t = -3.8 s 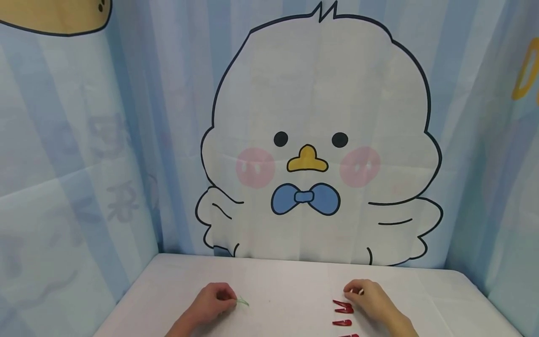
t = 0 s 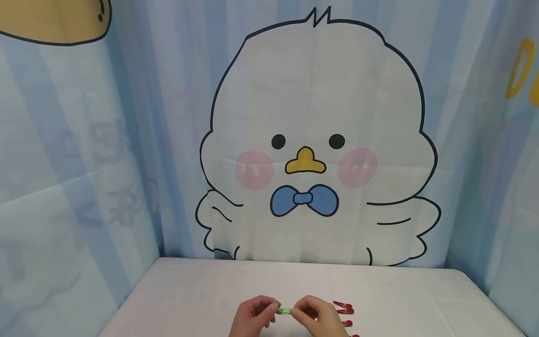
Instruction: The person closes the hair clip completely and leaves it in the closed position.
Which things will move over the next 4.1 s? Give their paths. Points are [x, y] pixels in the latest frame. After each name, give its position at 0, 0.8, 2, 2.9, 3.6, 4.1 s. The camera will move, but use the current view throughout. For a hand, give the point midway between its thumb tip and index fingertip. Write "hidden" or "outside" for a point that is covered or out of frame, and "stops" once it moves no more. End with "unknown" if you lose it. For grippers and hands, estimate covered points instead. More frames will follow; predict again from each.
green snap hair clip: [286, 311] [286, 313] [287, 314] [290, 315] [298, 306] [304, 298]
left hand: [280, 301] [282, 307] [284, 309] [282, 307] [271, 308] [263, 312]
right hand: [293, 308] [293, 311] [293, 311] [292, 313] [301, 306] [308, 298]

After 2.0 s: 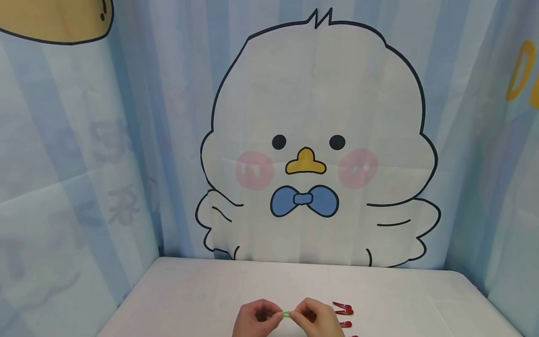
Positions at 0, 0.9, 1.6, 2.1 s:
green snap hair clip: [286, 315] [290, 316] [297, 306] [303, 299]
left hand: [283, 309] [282, 308] [271, 309] [263, 312]
right hand: [293, 311] [291, 313] [301, 306] [308, 299]

